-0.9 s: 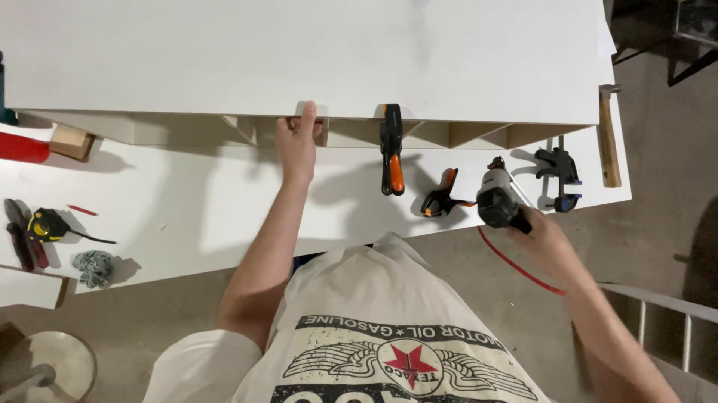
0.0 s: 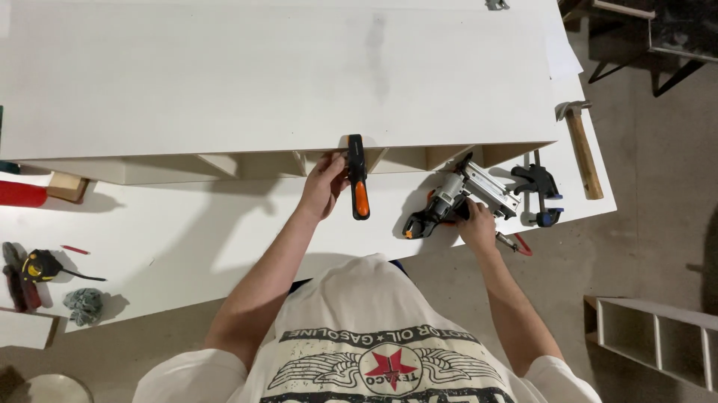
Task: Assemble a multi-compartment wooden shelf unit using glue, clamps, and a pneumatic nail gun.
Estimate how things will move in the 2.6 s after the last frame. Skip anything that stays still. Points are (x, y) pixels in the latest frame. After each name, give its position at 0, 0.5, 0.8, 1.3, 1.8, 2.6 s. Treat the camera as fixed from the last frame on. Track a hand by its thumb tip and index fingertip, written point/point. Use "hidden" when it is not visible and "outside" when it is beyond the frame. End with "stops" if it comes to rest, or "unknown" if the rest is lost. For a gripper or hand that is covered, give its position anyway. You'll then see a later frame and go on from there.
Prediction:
black and orange spring clamp: (357, 176) (349, 180) (339, 238) (332, 218) stops
right hand: (458, 219)/(466, 197) (342, 196)/(349, 198) (338, 255)/(358, 244) (343, 179)/(352, 164) (371, 155)/(364, 125) (371, 152)/(368, 125)

